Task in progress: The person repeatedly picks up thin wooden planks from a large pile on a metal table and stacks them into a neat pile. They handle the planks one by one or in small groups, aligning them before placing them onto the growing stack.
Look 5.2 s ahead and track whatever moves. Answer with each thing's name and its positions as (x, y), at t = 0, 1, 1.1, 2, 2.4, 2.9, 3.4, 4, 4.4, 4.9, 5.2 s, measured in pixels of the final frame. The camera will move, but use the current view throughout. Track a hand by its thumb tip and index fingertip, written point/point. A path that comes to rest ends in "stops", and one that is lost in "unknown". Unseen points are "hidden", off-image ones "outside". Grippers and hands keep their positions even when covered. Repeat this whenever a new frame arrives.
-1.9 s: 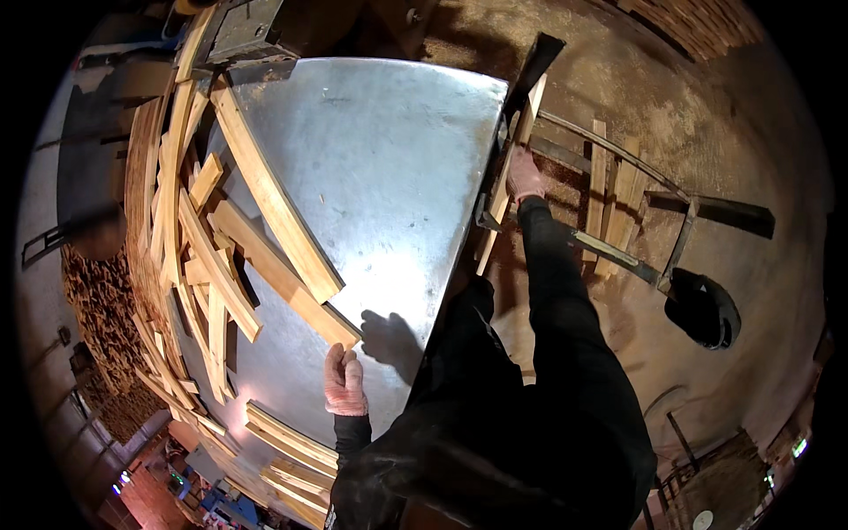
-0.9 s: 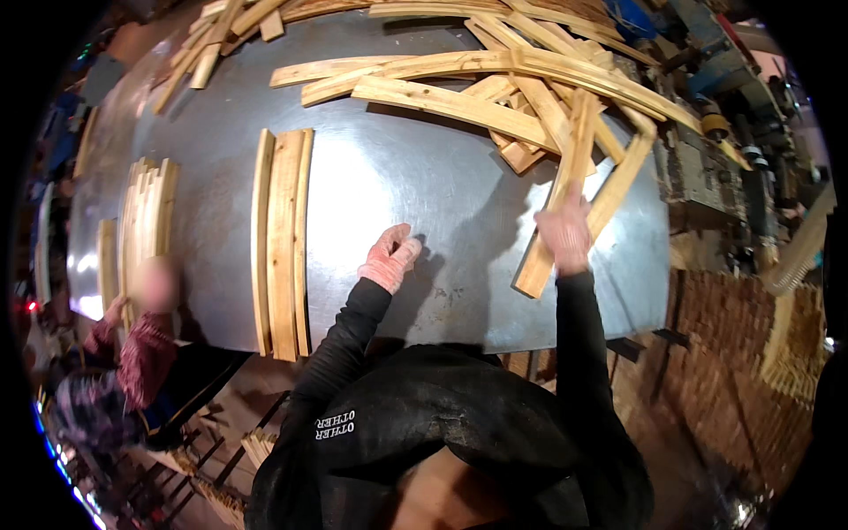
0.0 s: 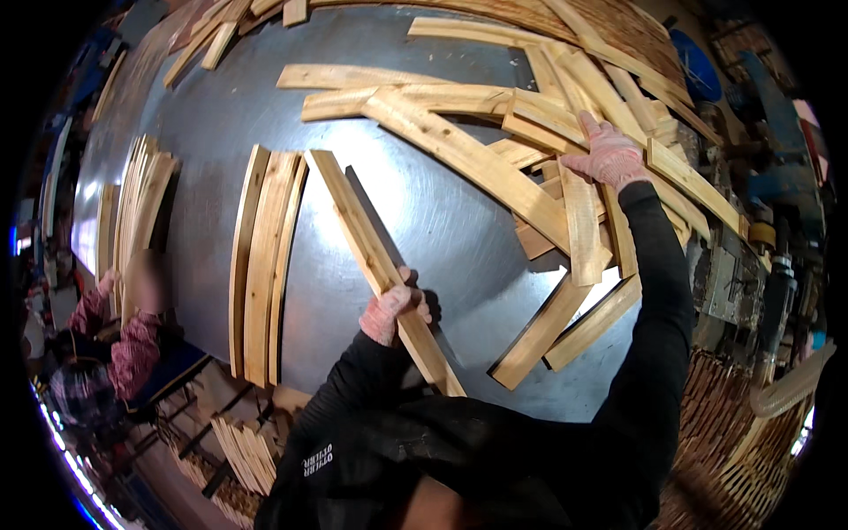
small stack of wooden planks: (265, 265) (265, 265) (265, 265) (265, 265) (265, 265) (265, 265) (265, 265) (265, 265) (263, 281) (291, 304) (291, 307)
tan wooden plank: (380, 269) (385, 295) (393, 281) (379, 237) (317, 244) (323, 255) (331, 250) (334, 272) (327, 272) (324, 288) (315, 297)
knotty wooden plank: (470, 166) (390, 259) (410, 270) (376, 253) (295, 218) (329, 244) (340, 238) (351, 271) (346, 274) (346, 282) (340, 284)
pair of pale wooden planks: (404, 93) hidden hidden (381, 90) (392, 72) (407, 134) (433, 112) (355, 287) (354, 285) (346, 294) (345, 293)
left hand: (403, 288)/(411, 272) (362, 260)/(367, 246) (401, 261)/(376, 239) (392, 266)/(376, 250) (310, 273)/(273, 242) (336, 287)/(296, 252) (344, 274)/(305, 240) (329, 260)/(303, 239) (298, 328)/(250, 286) (319, 321)/(287, 280) (309, 316)/(263, 293)
right hand: (569, 159)/(588, 114) (358, 158)/(381, 148) (367, 188)/(373, 171) (473, 117)/(470, 80) (436, 118)/(464, 69) (442, 184)/(478, 124) (427, 130)/(480, 81) (348, 320)/(372, 285) (352, 314)/(368, 285) stops

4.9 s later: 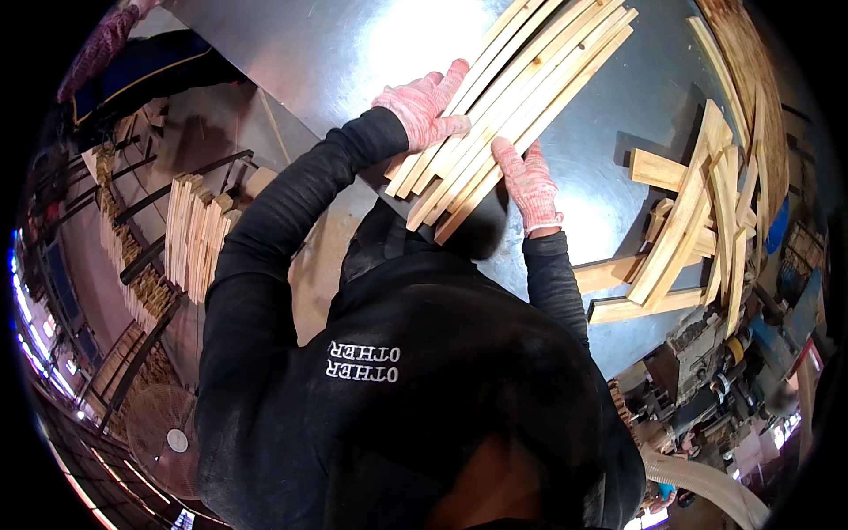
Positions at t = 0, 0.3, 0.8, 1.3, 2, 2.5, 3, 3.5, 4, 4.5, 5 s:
small stack of wooden planks: (464, 86) (468, 89) (513, 105) (513, 105) (513, 105) (513, 105) hidden hidden hidden hidden hidden
tan wooden plank: (498, 101) (497, 102) (544, 121) (544, 121) (544, 121) (544, 121) hidden hidden hidden hidden hidden
knotty wooden plank: (513, 113) (512, 110) (587, 119) stops
pair of pale wooden planks: (533, 126) (534, 124) (626, 175) (646, 197) (588, 188) (409, 6) outside (383, 19) stops
light wooden plank: hidden hidden hidden hidden hidden hidden hidden (662, 121) (689, 205) (562, 98) (566, 114)
pale wooden plank: hidden hidden hidden hidden hidden hidden hidden hidden (742, 218) (675, 192) (654, 166)
left hand: (461, 125)/(451, 61) (457, 112)/(411, 52) (586, 221)/(550, 134) (608, 122)/(654, 134) (573, 119)/(568, 141) (403, 6)/outside outside (383, 34)/outside (595, 217)/(596, 178) (520, 124)/(493, 60) (498, 183)/(477, 112)
right hand: (495, 141)/(516, 126) (500, 137)/(517, 124) (600, 220)/(597, 183) (634, 257)/(637, 215) (629, 176)/(631, 153) (720, 212)/(757, 208) (708, 208)/(728, 167) (677, 220)/(713, 181) (744, 184)/(730, 163) (620, 206)/(642, 202) (596, 249)/(650, 241)

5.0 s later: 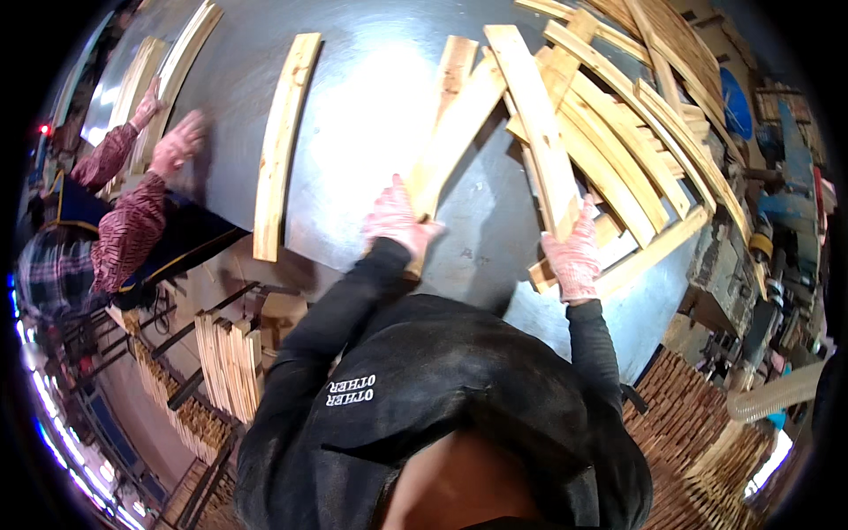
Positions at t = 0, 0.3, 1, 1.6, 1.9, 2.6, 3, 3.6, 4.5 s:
knotty wooden plank: (444, 113) (444, 113) (444, 113) (444, 113) (444, 113) (323, 158) stops
light wooden plank: (448, 139) (413, 146) (374, 171) (334, 140) (352, 153) (296, 139) (280, 147) stops
pale wooden plank: (537, 130) (576, 157) (451, 160) (338, 160) (359, 158) (304, 148) (294, 153) stops
golden wooden plank: hidden hidden (485, 78) (479, 81) (362, 169) (312, 155) (304, 159) stops
yellowish wooden plank: hidden hidden (576, 152) (576, 152) (576, 152) (576, 152) (532, 136) (471, 149) (344, 166)
light wooden plank: hidden hidden hidden (598, 134) (598, 134) (598, 134) (598, 134) (555, 133) (356, 163)
pale wooden plank: hidden hidden hidden hidden hidden (613, 122) (613, 122) (613, 122) (374, 171)
left hand: (435, 225)/(389, 177) (384, 212)/(355, 167) (370, 202)/(381, 206) (337, 180)/(335, 169) (364, 167)/(327, 151) (321, 199)/(272, 166) (370, 192)/(339, 148) (462, 177)/(477, 191) (351, 200)/(324, 187)
right hand: (549, 234)/(592, 196) (612, 273)/(637, 230) (425, 208)/(465, 171) (442, 93)/(451, 110) (364, 224)/(379, 198) (450, 169)/(457, 136) (541, 156)/(556, 136) (573, 141)/(573, 130) (367, 168)/(384, 165)

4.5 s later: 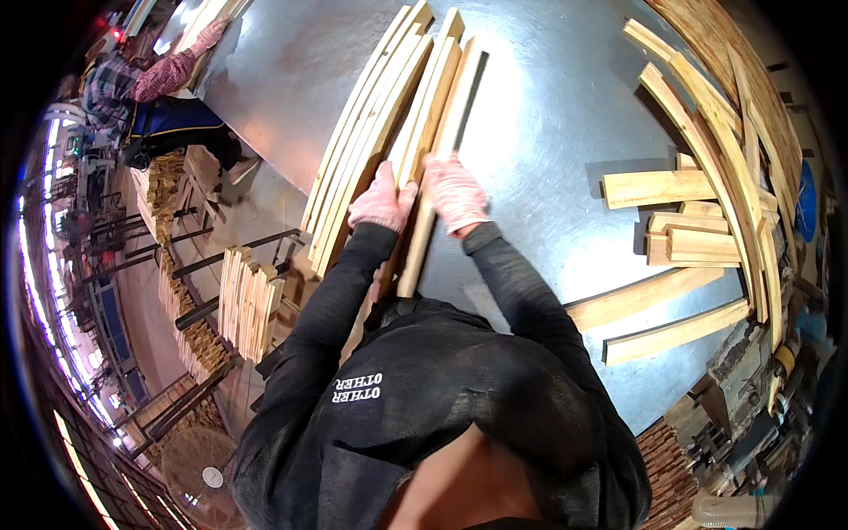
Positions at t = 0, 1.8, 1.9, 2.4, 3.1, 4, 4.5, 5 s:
yellowish wooden plank: (411, 152) (371, 143) (371, 143) (371, 143) (371, 143) (371, 143) (371, 143) hidden
light wooden plank: (424, 152) (382, 149) (382, 149) (382, 149) (382, 149) (382, 149) (382, 149) hidden
pale wooden plank: (440, 166) (391, 155) (391, 155) (391, 155) (391, 155) (391, 155) (391, 155) hidden
yellowish wooden plank: hidden (543, 214) (519, 201) (519, 187) (419, 147) (401, 156) (401, 156) hidden
knotty wooden plank: hidden (597, 142) (602, 143) (508, 177) (426, 145) (409, 160) (409, 160) hidden
light wooden plank: hidden hidden hidden (603, 156) (435, 142) (418, 165) (418, 165) hidden
golden wooden plank: hidden hidden hidden (690, 225) (687, 209) (550, 181) (517, 197) (412, 193)
reddish wooden plank: hidden hidden hidden (706, 213) (702, 204) (560, 168) (577, 208) (525, 203)
left hand: (409, 188)/(385, 167) (537, 251)/(541, 238) (518, 235)/(520, 224) (518, 195)/(516, 186) (416, 189)/(389, 143) (533, 220)/(540, 198) (509, 217)/(520, 206) (506, 245)/(481, 190)
right hand: (433, 162)/(452, 162) (584, 172)/(623, 136) (580, 187)/(619, 147) (603, 236)/(642, 207) (672, 218)/(687, 162) (574, 104)/(592, 94) (594, 204)/(553, 185) (531, 180)/(531, 164)

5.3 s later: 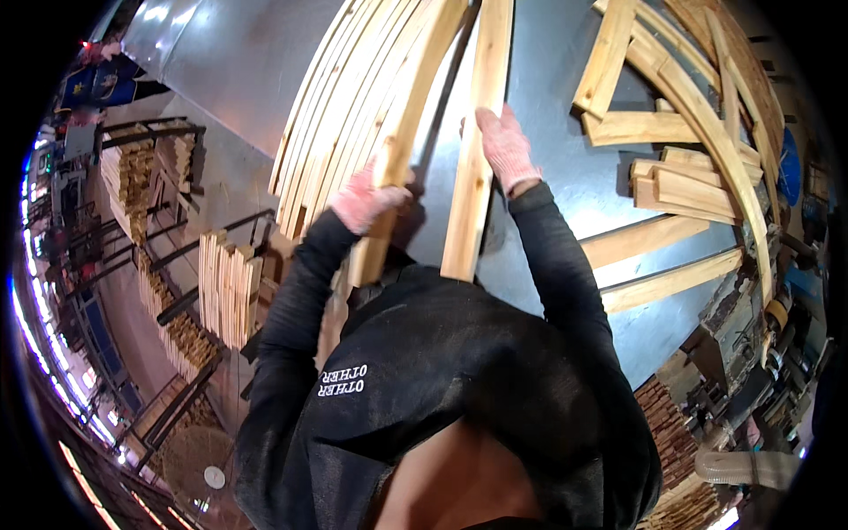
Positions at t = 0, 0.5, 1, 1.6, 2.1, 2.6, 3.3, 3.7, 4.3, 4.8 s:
reddish wooden plank: (404, 132) (399, 136) (391, 87) (361, 47) (329, 45) hidden hidden hidden hidden hidden
pale wooden plank: (478, 139) (454, 86) (583, 410) (535, 335) (544, 364) hidden hidden hidden hidden hidden
light wooden plank: hidden hidden hidden hidden outside outside outside (384, 51) (344, 74) (344, 72)
knotty wooden plank: hidden hidden hidden hidden outside outside outside (440, 52) (440, 52) (429, 52)
tan wooden plank: hidden hidden hidden hidden (652, 52) (656, 22) (604, 19) (604, 59) (364, 93) (363, 91)
pinkish wooden plank: hidden hidden hidden hidden (595, 15) (595, 15) (571, 27) (556, 68) (536, 40) (375, 66)
left hand: (401, 195)/(402, 158) (432, 176)/(409, 119) (374, 170)/(371, 157) (354, 152)/(347, 132) (412, 124)/(412, 85) outside (445, 17)/outside (392, 92)/(399, 102) (373, 108)/(381, 106) (374, 104)/(382, 100)
right hand: (479, 109)/(484, 109) (424, 109)/(435, 87) (568, 384)/(574, 386) (539, 332)/(537, 337) (596, 422)/(607, 420) (665, 89)/(693, 75) (654, 120)/(665, 72) (596, 117)/(604, 101) (532, 108)/(569, 96) (404, 87)/(454, 68)

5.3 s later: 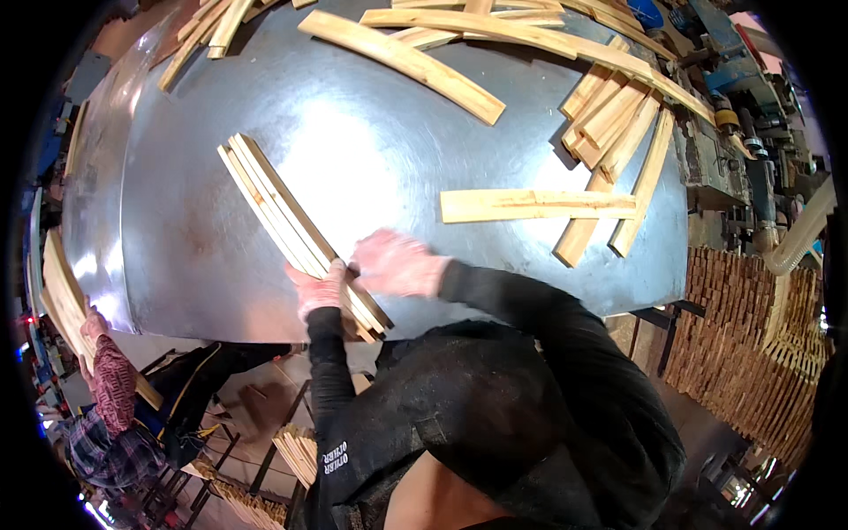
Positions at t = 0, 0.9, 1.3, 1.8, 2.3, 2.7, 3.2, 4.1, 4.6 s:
light wooden plank: (289, 238) (272, 210) (262, 194) (271, 188) (277, 218) (258, 212) (229, 241) stops
knotty wooden plank: (315, 232) (295, 208) (285, 194) (292, 187) (300, 204) (278, 202) (246, 231) stops
tan wooden plank: (298, 238) (282, 214) (269, 199) (278, 191) (287, 214) (265, 209) (236, 237) stops
pinkish wooden plank: (306, 235) (288, 209) (277, 194) (285, 187) (293, 208) (271, 205) (241, 234) stops
yellowish wooden plank: (537, 204) (299, 199) (294, 177) (298, 173) (299, 197) (281, 195) (255, 230) hidden hidden
tan wooden plank: (404, 62) (355, 52) (308, 172) (312, 171) (309, 187) (288, 196) (260, 228) hidden hidden
pale wooden plank: (470, 26) (470, 26) (470, 26) (390, 27) (338, 182) (302, 211) (267, 229) hidden hidden
pinkish wooden plank: hidden hidden (488, 40) (488, 40) (488, 40) (488, 40) (427, 39) (253, 230) (253, 230)
golden wooden plank: hidden hidden hidden outside outside outside outside (528, 25) (604, 54)
tan wooden plank: hidden outside outside outside outside outside outside outside (470, 37)
light wooden plank: hidden hidden (423, 28) (423, 28) (423, 28) (423, 28) (423, 28) (423, 28) (473, 160)
left hand: (337, 262)/(287, 262) (345, 264)/(283, 261) (327, 239)/(268, 234) (365, 231)/(293, 214) (325, 224)/(270, 235) (323, 238)/(266, 238) (309, 258)/(266, 232) (446, 0)/outside (453, 116)/(432, 92)
right hand: (364, 290)/(363, 258) (385, 74)/(406, 37) (342, 209)/(344, 179) (441, 69)/(440, 44) (372, 257)/(361, 253) (351, 295)/(352, 262) (461, 68)/(472, 65) (537, 76)/(570, 61) (561, 98)/(589, 84)

